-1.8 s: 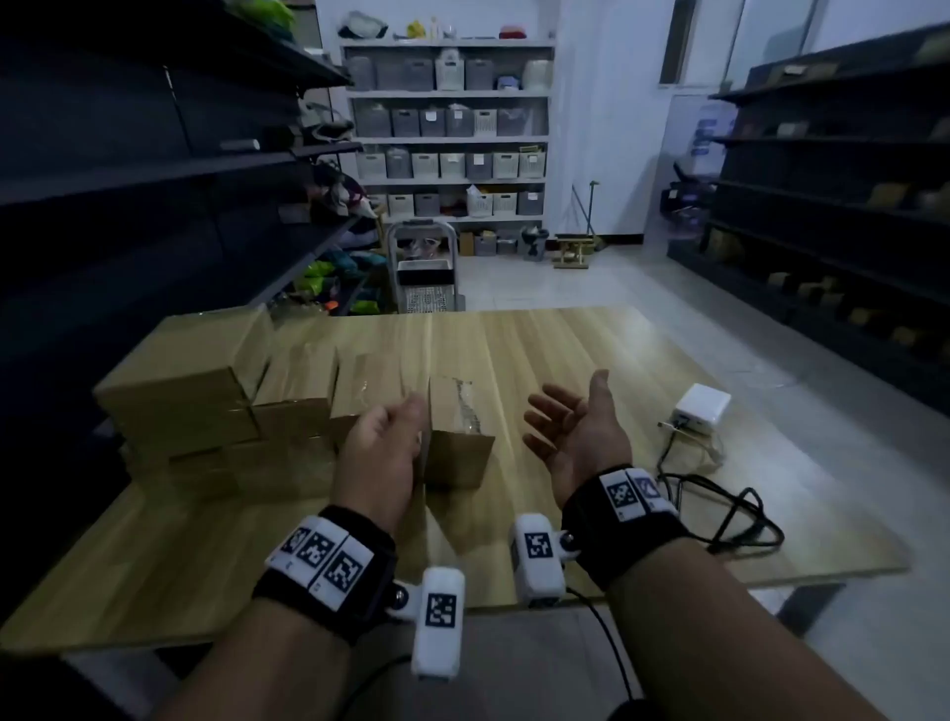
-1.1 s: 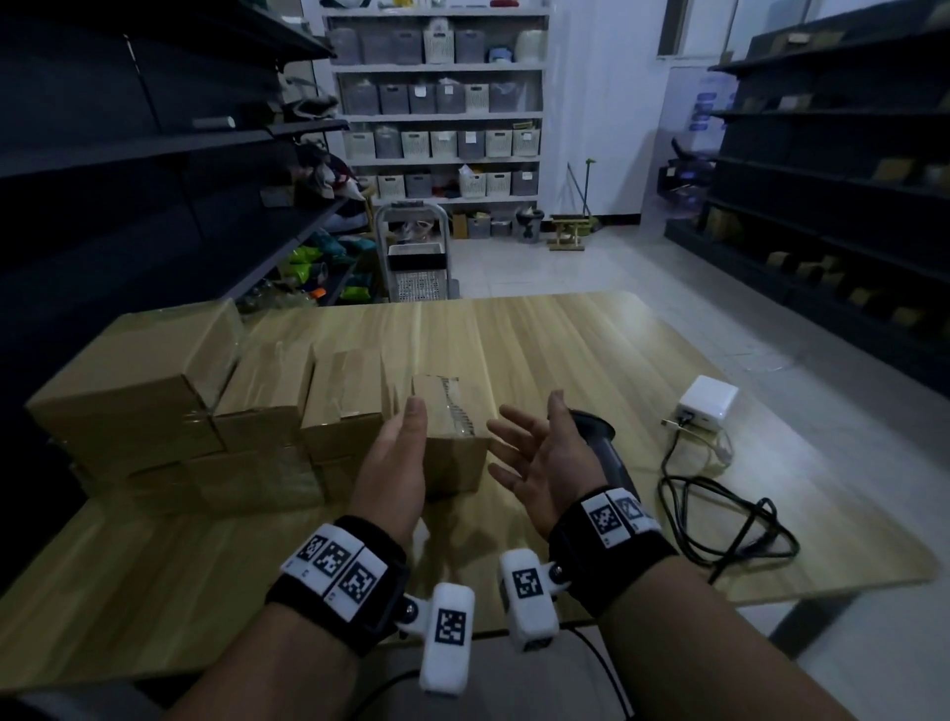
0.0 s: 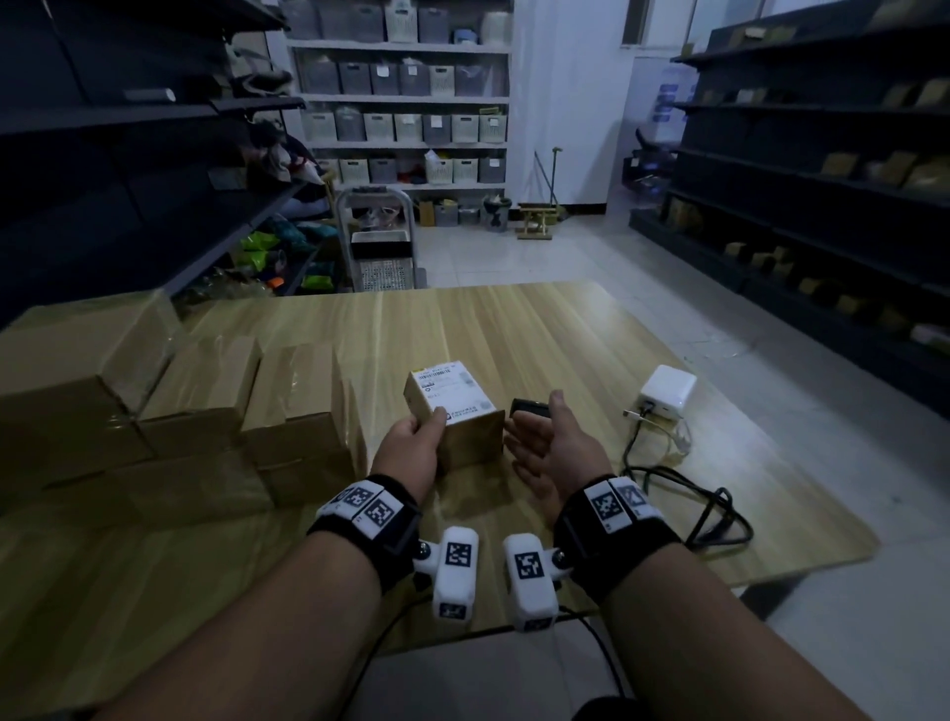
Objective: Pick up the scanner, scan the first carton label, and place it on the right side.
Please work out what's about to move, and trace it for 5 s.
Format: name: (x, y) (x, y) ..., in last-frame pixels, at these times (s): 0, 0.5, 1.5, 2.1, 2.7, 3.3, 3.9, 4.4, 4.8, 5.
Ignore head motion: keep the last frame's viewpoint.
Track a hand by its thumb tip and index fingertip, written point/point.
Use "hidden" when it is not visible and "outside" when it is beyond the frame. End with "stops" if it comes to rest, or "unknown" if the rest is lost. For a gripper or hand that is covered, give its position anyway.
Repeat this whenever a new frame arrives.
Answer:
black handheld barcode scanner: (530, 412) (548, 434) (493, 378) (448, 388) (287, 378) (241, 403) (214, 405) (520, 413) (642, 430) (672, 420)
small cardboard carton with white label: (454, 412) (458, 413) (456, 415) (437, 416) (421, 415) (418, 415) (408, 417) (423, 413) (481, 398) (525, 382)
left hand: (448, 403)/(447, 422) (443, 392)/(447, 418) (452, 409)/(445, 423) (430, 450)/(426, 423) (438, 456)/(407, 422) (440, 450)/(399, 416) (428, 461)/(395, 408) (441, 445)/(411, 419) (478, 410)/(473, 417) (523, 377)/(499, 400)
right hand: (549, 393)/(508, 418) (553, 398)/(578, 408) (501, 405)/(511, 400) (508, 422)/(518, 402) (498, 412)/(499, 417) (501, 432)/(511, 439) (508, 424)/(518, 433) (586, 400)/(567, 409) (634, 424)/(613, 433) (634, 422)/(610, 430)

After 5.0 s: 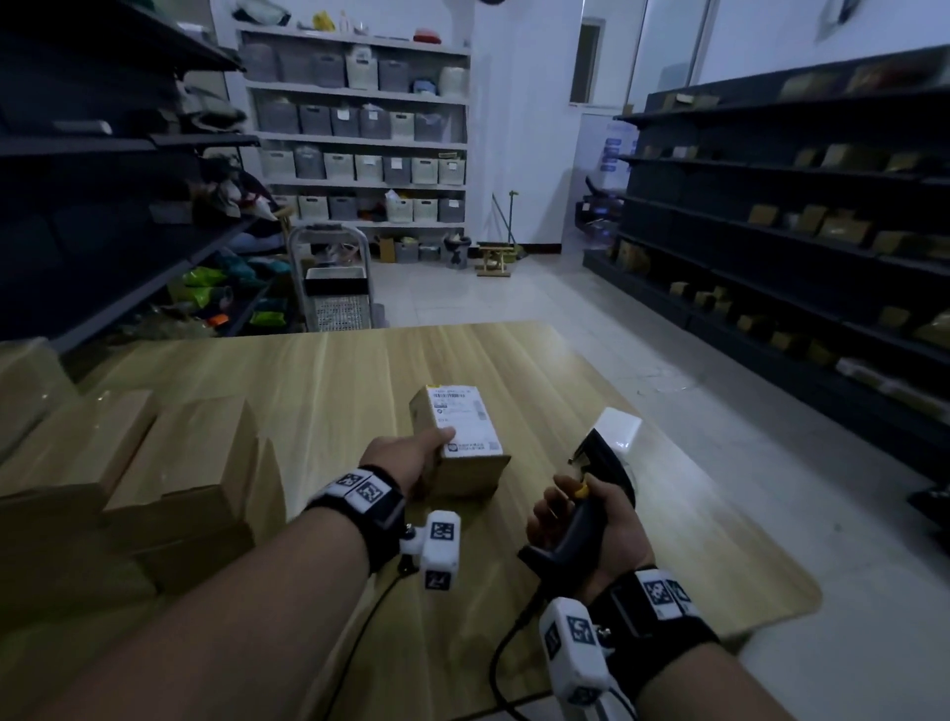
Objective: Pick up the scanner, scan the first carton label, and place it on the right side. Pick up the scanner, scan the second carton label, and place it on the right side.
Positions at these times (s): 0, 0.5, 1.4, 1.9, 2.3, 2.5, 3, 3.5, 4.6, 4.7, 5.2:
black handheld barcode scanner: (589, 508) (586, 509) (439, 493) (395, 514) (409, 508) (427, 505) (476, 506) (464, 514) (448, 515) (465, 505) (560, 457)
small cardboard carton with white label: (460, 439) (489, 439) (483, 447) stops
small slim cardboard carton with white label: (186, 468) (186, 468) (204, 445) (215, 432) (262, 466) (303, 502) (360, 508) (353, 506) (348, 507) (346, 508) (393, 465)
left hand: (463, 430)/(442, 452) (482, 415)/(462, 453) (286, 459)/(221, 411) (263, 523)/(232, 427) (272, 467)/(250, 446) (268, 518)/(291, 498) (342, 570)/(337, 528) (339, 577)/(323, 533) (341, 578)/(320, 533) (342, 576)/(323, 531) (394, 486)/(377, 479)
right hand: (578, 475)/(555, 484) (574, 475)/(547, 481) (413, 466)/(396, 476) (352, 494)/(351, 498) (373, 483)/(363, 488) (394, 479)/(382, 486) (448, 484)/(435, 489) (428, 526)/(437, 531) (414, 535)/(424, 536) (422, 522)/(434, 527) (535, 430)/(533, 438)

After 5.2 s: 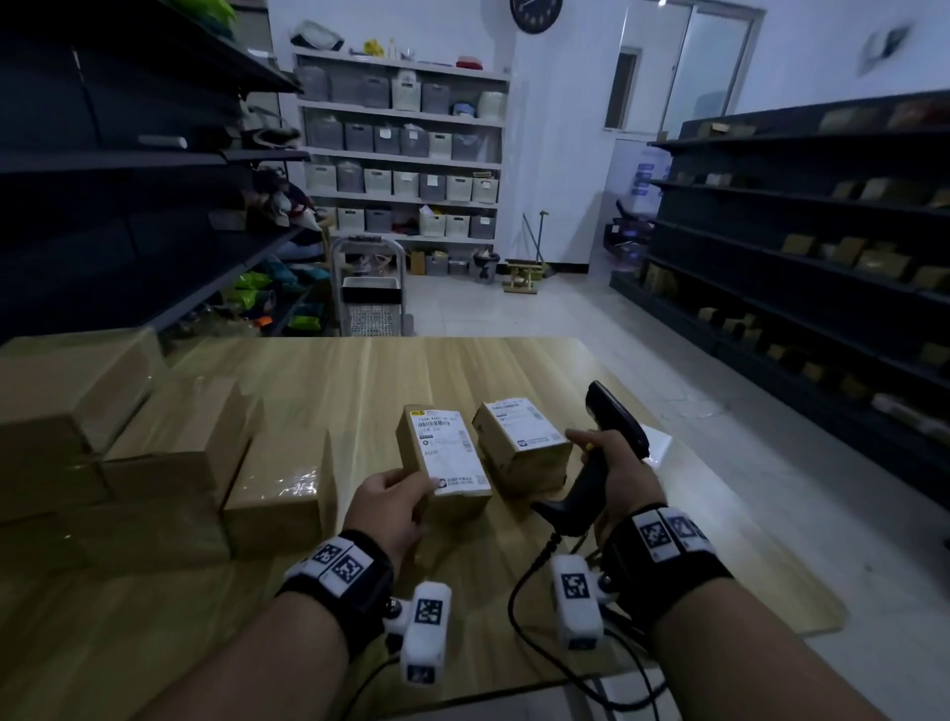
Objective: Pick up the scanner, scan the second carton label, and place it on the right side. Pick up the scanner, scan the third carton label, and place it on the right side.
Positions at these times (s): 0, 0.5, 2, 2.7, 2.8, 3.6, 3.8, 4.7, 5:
black handheld barcode scanner: (598, 461) (601, 452) (473, 532) (466, 531) (464, 532) (474, 529) stops
small slim cardboard carton with white label: (442, 459) (482, 451) (466, 455) stops
small taped cardboard carton with white label: (282, 491) (282, 491) (326, 486) (353, 500) (355, 496) (373, 472) (376, 478) (341, 479) (353, 481)
left hand: (443, 477)/(424, 472) (470, 452)/(472, 467) (367, 509)/(336, 500) (316, 505)/(326, 488) (313, 514)/(321, 483) (318, 478)/(345, 490) (316, 495)/(326, 456) (339, 518)/(285, 454) (345, 507)/(304, 483)
right hand: (577, 434)/(573, 443) (574, 426)/(574, 445) (460, 498)/(435, 506) (450, 500)/(426, 508) (443, 504)/(423, 509) (462, 501)/(438, 511) (465, 500)/(442, 510) stops

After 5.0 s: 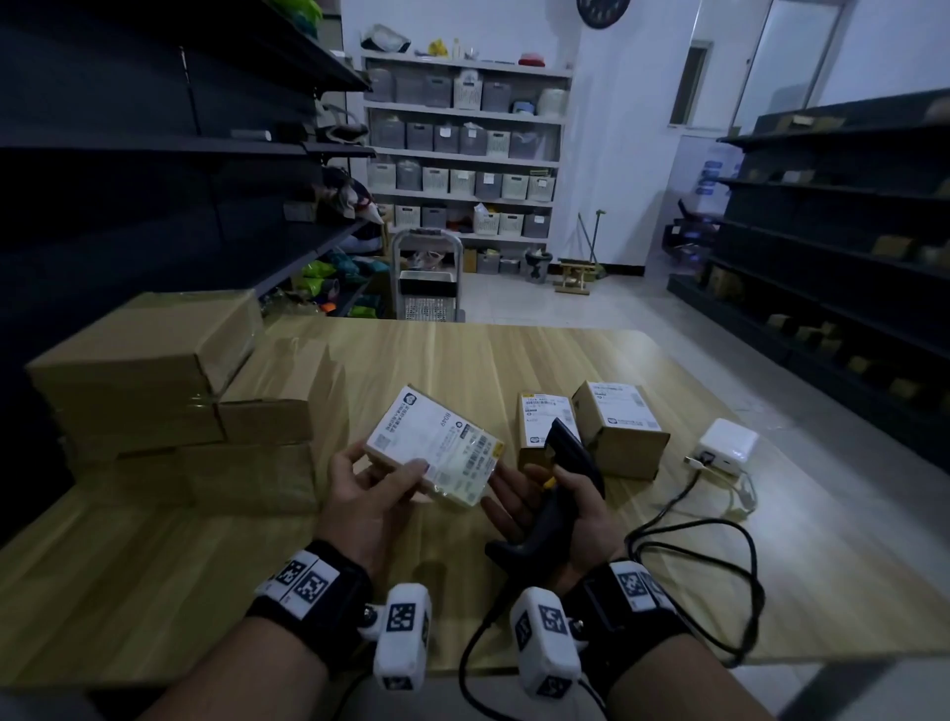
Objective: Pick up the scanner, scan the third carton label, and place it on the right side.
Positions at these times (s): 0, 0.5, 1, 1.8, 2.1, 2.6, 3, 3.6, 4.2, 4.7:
black handheld barcode scanner: (558, 500) (563, 501) (572, 502) (560, 483) (550, 458) (563, 445) (562, 444) (614, 483) (627, 509) (631, 509)
small taped cardboard carton with white label: (433, 446) (433, 435) (453, 453) (431, 447) (414, 436) (410, 435) (410, 434) (419, 433) (455, 419) (573, 373)
left hand: (432, 466)/(386, 445) (413, 477)/(350, 417) (420, 468)/(394, 439) (441, 499)/(411, 445) (434, 486)/(404, 447) (431, 484)/(404, 444) (435, 482)/(406, 444) (438, 479)/(410, 447) (425, 449)/(437, 449) (540, 362)/(534, 396)
right hand: (545, 467)/(526, 473) (552, 468)/(531, 474) (558, 467)/(538, 471) (532, 453)/(525, 471) (512, 467)/(526, 471) (521, 465)/(525, 472) (519, 463)/(523, 473) (587, 447)/(594, 478) (619, 462)/(608, 498) (623, 460)/(606, 497)

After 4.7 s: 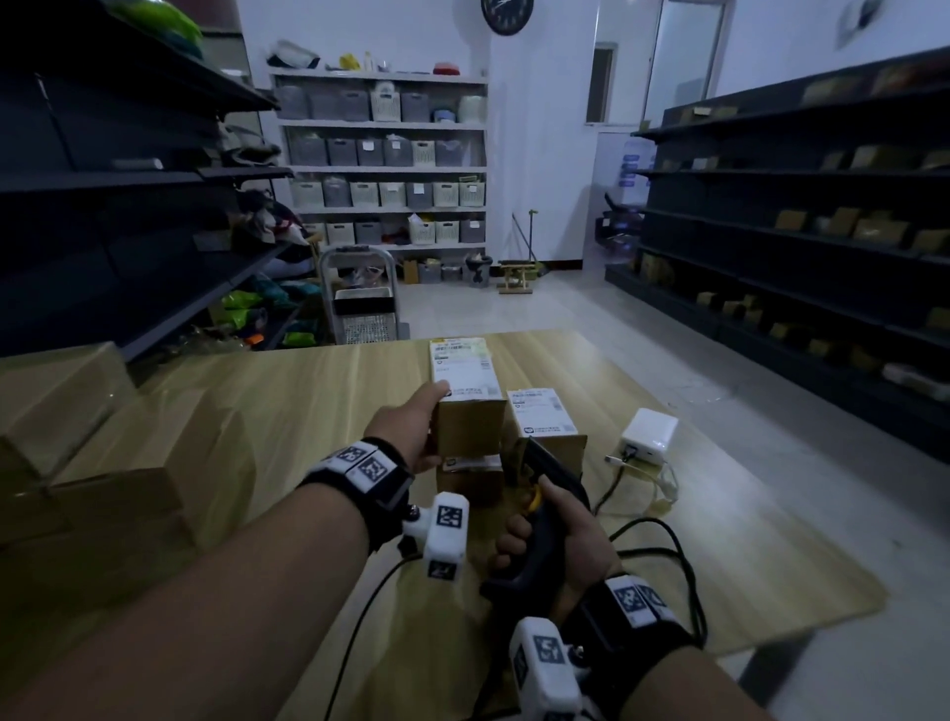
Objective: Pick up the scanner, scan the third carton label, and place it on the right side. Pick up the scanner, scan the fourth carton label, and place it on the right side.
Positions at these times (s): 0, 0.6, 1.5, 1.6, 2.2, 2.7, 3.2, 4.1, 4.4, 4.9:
black handheld barcode scanner: (545, 528) (547, 530) (247, 474) (233, 469) (237, 481) (323, 429) (462, 465) (461, 455) (434, 447) (414, 466)
large cardboard carton with white label: (56, 424) (56, 424) (43, 424) (44, 418) outside (188, 340) (340, 441) (323, 477) (329, 477) (318, 479)
left hand: (445, 382)/(446, 417) (403, 387)/(411, 433) outside (32, 413)/outside outside outside/(45, 368) (201, 484)/(231, 454) (296, 518)/(284, 507) (305, 531)/(279, 500) (300, 528)/(272, 504)
right hand: (532, 476)/(518, 518) (539, 476)/(530, 521) (206, 431)/(207, 455) (189, 427)/(187, 451) (197, 440)/(186, 464) (294, 374)/(272, 400) (437, 416)/(410, 428) (426, 422)/(423, 457) (394, 461)/(407, 470) (376, 493)/(385, 496)

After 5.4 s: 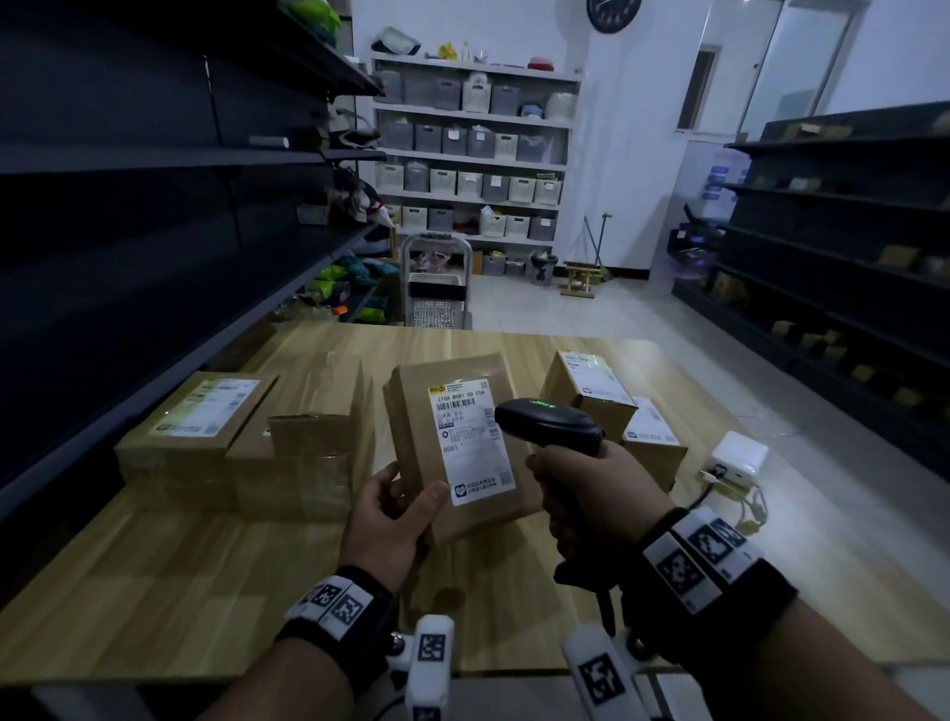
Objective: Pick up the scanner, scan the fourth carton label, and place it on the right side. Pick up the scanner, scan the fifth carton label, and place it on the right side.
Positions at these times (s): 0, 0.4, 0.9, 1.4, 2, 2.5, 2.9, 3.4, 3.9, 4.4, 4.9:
black handheld barcode scanner: (564, 449) (588, 458) (627, 525) (622, 523) (626, 521) (591, 510) (508, 476) (515, 454) (529, 478) (524, 495) (519, 495)
large cardboard carton with white label: (463, 444) (470, 446) (494, 439) (565, 429) (571, 441) (542, 433) stops
narrow cardboard carton with white label: (318, 404) (318, 404) (318, 404) (318, 404) (318, 404) (318, 404) (324, 389) (391, 411) (434, 462) (448, 494) (434, 490)
left hand: (442, 483)/(407, 459) (444, 486)/(411, 458) (444, 448)/(405, 459) (468, 389)/(472, 438) (473, 414)/(478, 428) (394, 379)/(342, 344) (371, 407)/(297, 369) (327, 406)/(387, 408) (384, 492)/(445, 491) (433, 494)/(442, 484) (428, 493)/(425, 480)
right hand: (528, 467)/(539, 474) (552, 455)/(550, 465) (620, 483)/(596, 497) (615, 483)/(593, 494) (615, 479)/(593, 493) (577, 485)/(552, 496) (472, 465)/(482, 481) (483, 445)/(491, 467) (498, 468)/(499, 479) (495, 482)/(503, 501) (485, 483)/(487, 496)

